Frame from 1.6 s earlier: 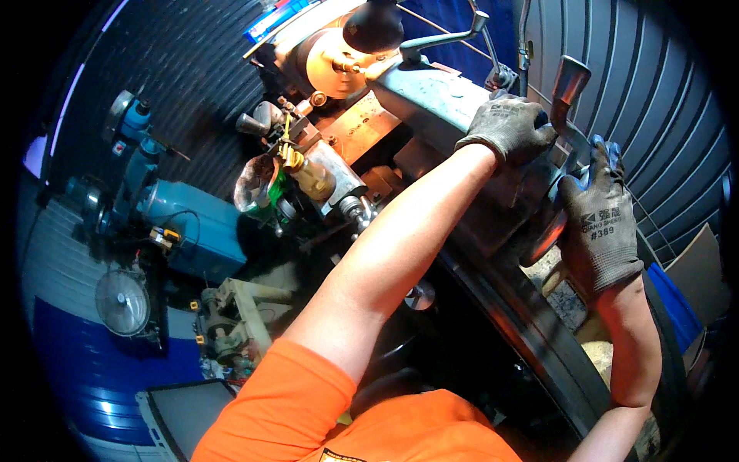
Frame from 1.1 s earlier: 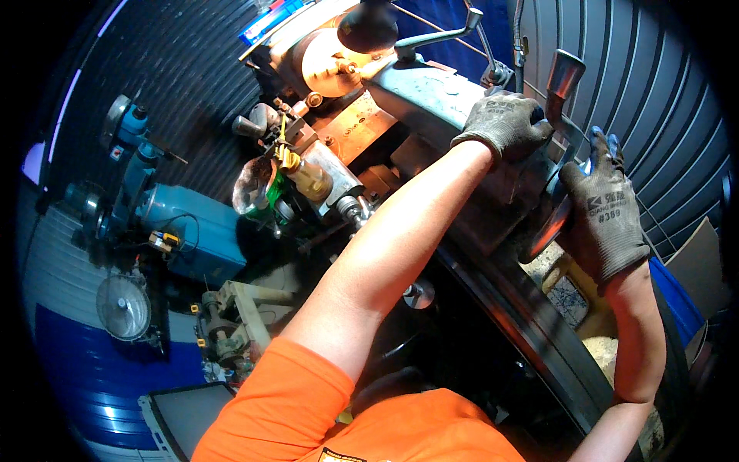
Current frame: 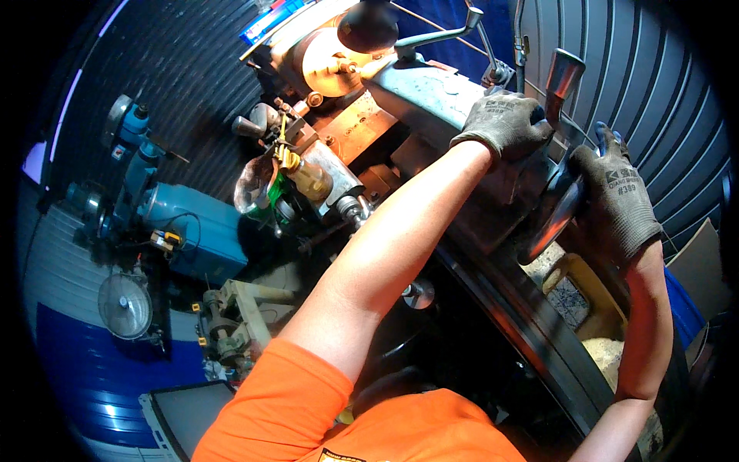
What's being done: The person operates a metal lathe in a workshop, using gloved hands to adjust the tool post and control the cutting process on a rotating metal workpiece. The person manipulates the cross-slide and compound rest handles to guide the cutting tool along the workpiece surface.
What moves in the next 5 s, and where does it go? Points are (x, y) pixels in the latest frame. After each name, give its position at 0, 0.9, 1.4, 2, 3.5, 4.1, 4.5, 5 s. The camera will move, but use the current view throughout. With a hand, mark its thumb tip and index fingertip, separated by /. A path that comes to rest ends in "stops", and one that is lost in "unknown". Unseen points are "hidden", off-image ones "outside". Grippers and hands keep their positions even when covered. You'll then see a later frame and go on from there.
chrome tailstock handwheel: (557, 207) (556, 206) (553, 204) (558, 206) (564, 199) (566, 197) (568, 200) (577, 206)
right hand: (571, 203)/(575, 151) (591, 191)/(582, 163) (590, 189)/(584, 163) (592, 185)/(589, 161) (617, 178)/(625, 161) (554, 266)/(570, 257) (589, 206)/(593, 196) (581, 224)/(586, 218)

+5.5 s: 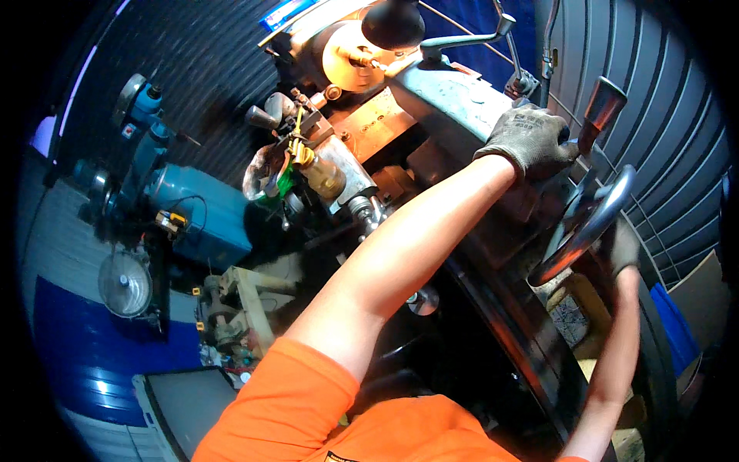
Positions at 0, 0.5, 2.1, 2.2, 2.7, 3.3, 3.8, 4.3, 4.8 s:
left hand: (577, 150)/(557, 140) (573, 149)/(550, 138) (571, 144)/(554, 131) (572, 146)/(555, 131) (569, 148)/(552, 133) (571, 144)/(550, 134) (562, 144)/(543, 130) (562, 149)/(550, 135) (558, 145)/(544, 133)
right hand: (607, 238)/(608, 229) (596, 227)/(600, 223) (624, 200)/(629, 186) (623, 202)/(631, 188) (619, 204)/(633, 188) (621, 204)/(628, 185) (592, 257)/(593, 241) (591, 264)/(591, 244) (614, 208)/(613, 199)

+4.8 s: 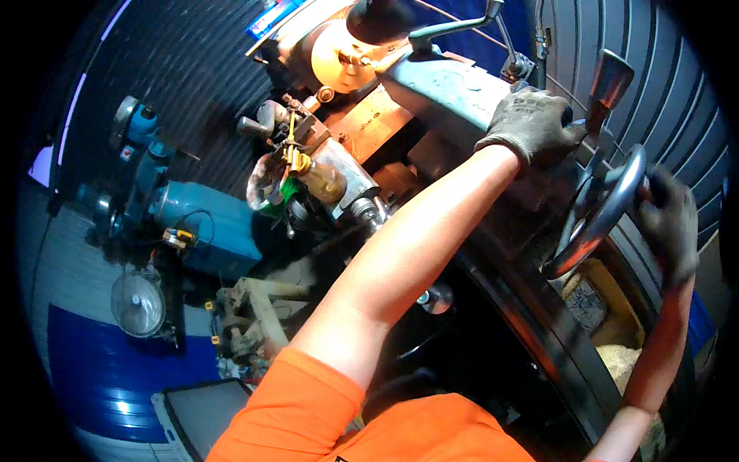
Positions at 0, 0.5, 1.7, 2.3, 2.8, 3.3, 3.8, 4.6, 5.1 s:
right hand: (636, 199)/(635, 189) (645, 192)/(647, 176) (611, 237)/(612, 225) (650, 201)/(655, 179) (617, 244)/(630, 222) (573, 270)/(573, 261) (607, 225)/(610, 216) (615, 255)/(622, 235) (650, 188)/(657, 176)

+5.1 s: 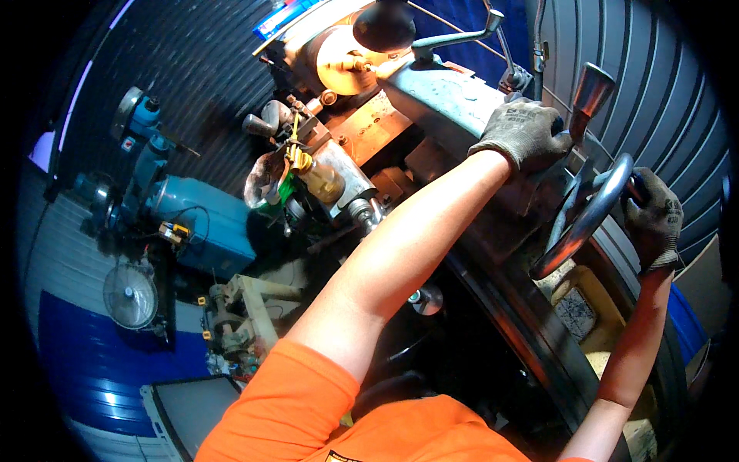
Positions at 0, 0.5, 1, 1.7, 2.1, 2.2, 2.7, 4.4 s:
right hand: (630, 188)/(636, 175) (630, 185)/(634, 176) (630, 181)/(633, 175) (626, 180)/(630, 177) (620, 182)/(625, 180) (620, 183)/(626, 182) (620, 189)/(622, 193) (600, 221)/(601, 214)

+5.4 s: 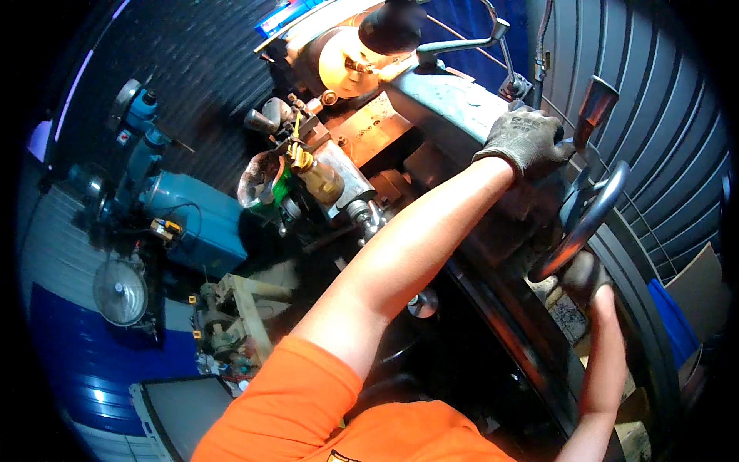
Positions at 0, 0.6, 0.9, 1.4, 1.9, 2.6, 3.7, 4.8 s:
right hand: (562, 264)/(564, 261) (573, 279)/(577, 270) (601, 217)/(603, 209) (593, 236)/(592, 224) (587, 234)/(590, 227) (612, 231)/(617, 207) (633, 201)/(632, 181) (536, 293)/(543, 281)

